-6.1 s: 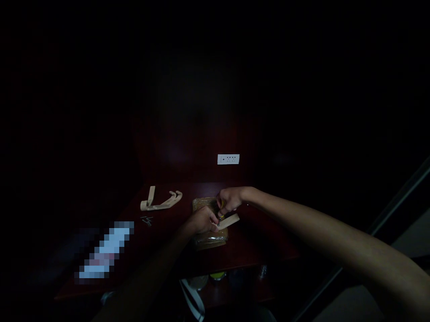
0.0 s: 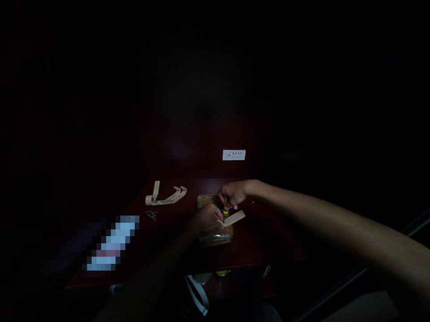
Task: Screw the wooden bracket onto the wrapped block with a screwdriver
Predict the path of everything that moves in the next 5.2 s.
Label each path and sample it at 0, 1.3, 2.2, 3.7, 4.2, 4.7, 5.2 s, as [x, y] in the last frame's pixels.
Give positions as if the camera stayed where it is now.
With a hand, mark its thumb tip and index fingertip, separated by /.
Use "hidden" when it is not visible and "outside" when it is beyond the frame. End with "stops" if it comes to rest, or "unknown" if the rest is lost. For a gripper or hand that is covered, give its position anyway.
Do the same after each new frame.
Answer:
right hand: [229, 212]/[225, 208] [227, 214]/[225, 207] [226, 212]/[232, 207] [214, 195]/[214, 198] [221, 198]/[215, 193] [223, 200]/[218, 192] [222, 200]/[222, 194]

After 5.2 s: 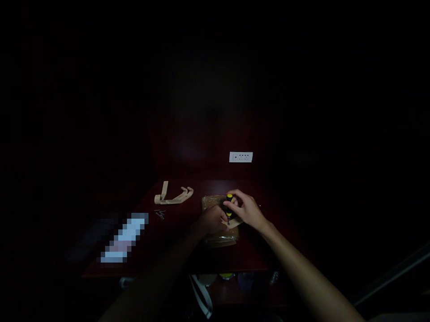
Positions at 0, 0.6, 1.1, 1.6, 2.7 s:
right hand: [227, 203]/[227, 197] [233, 202]/[225, 196] [232, 204]/[235, 203] [234, 212]/[235, 211] [230, 210]/[235, 208]

